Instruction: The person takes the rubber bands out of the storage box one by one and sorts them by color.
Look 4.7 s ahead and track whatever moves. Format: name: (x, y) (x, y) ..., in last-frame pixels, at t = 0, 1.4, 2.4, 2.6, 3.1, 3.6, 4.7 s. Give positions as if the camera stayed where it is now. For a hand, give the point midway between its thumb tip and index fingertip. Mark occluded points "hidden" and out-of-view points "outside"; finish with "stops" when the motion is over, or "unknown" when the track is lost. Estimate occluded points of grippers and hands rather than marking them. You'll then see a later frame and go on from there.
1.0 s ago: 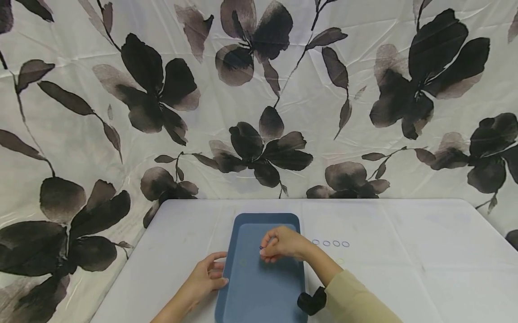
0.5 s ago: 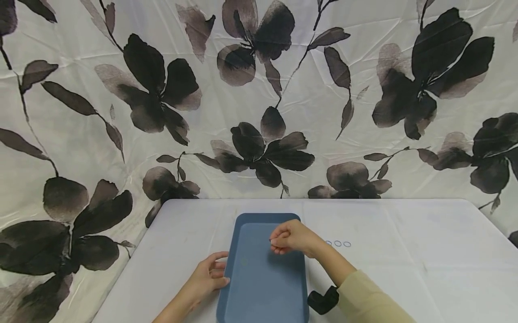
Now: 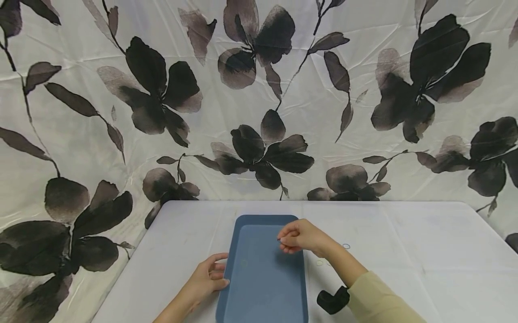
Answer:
purple rubber band: (279, 240) (312, 238) (339, 240) (345, 243) (352, 247) stops
right hand: (272, 239) (304, 235) (331, 239) (335, 242) (343, 246) (346, 246) (345, 238)

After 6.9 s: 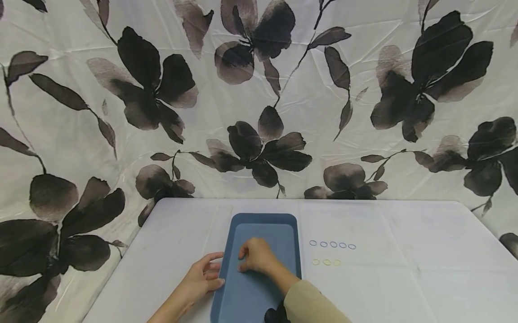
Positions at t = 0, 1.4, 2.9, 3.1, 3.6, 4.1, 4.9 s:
yellow rubber band: hidden (254, 258) (283, 246) (288, 245) (306, 248) (324, 248) (343, 259)
right hand: (233, 263) (249, 257) (276, 245) (281, 243) (298, 242) (317, 245) (335, 257)

